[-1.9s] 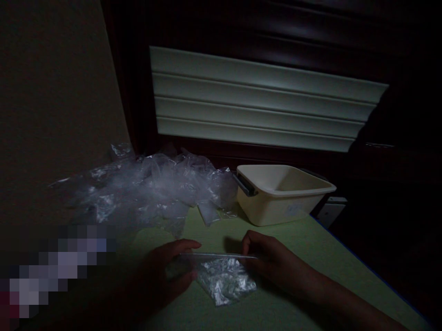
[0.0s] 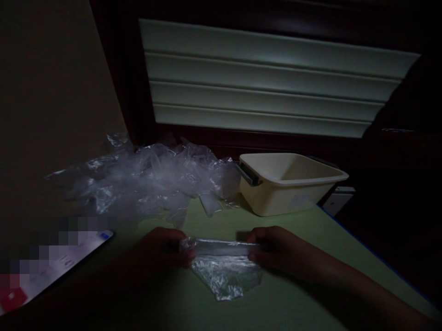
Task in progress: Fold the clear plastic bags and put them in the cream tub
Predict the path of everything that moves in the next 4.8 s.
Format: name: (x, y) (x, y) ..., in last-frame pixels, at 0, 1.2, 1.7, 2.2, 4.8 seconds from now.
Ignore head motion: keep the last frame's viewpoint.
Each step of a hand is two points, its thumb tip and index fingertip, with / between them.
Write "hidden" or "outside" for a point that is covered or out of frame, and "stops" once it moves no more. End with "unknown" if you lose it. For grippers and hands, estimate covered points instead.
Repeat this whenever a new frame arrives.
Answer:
clear plastic bag: (224, 264) (225, 265) (226, 270) (228, 270) (211, 250)
left hand: (194, 254)/(182, 264) (192, 261)/(197, 274) (194, 257)/(195, 265) unknown
right hand: (249, 258)/(250, 258) (250, 261)/(239, 236) (229, 311)/(210, 292) (227, 312)/(211, 291) (231, 263)/(217, 264)

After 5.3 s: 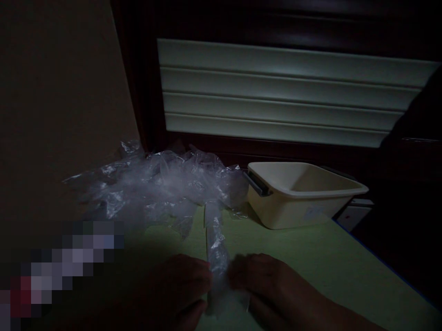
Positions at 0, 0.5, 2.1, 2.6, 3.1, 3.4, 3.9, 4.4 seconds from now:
clear plastic bag: (218, 262) (220, 261) (217, 265) (217, 266) (217, 265) (217, 264) (217, 267) (221, 275)
left hand: (198, 296)/(215, 295) (203, 288)/(210, 297) unknown
right hand: (243, 295)/(224, 299) (234, 288)/(231, 308) (228, 304)/(209, 294) (231, 290)/(209, 279) (236, 285)/(213, 281) (233, 281)/(220, 289) (228, 307)/(220, 276) (224, 284)/(220, 281)

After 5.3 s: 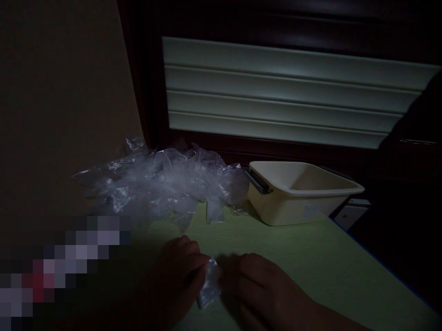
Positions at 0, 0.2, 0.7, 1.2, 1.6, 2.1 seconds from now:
clear plastic bag: (210, 282) (210, 281) (213, 278) (215, 284) (214, 259) (211, 259)
left hand: (200, 263)/(210, 270) (202, 264)/(213, 267) (206, 286)/(204, 301) (200, 285)/(207, 283) (202, 263)/(204, 264) (202, 250)/(200, 261)
right hand: (232, 290)/(219, 290) (225, 296)/(215, 295) (229, 296)/(220, 300) (227, 286)/(219, 280) (213, 260)/(227, 254) (215, 240)/(219, 254)

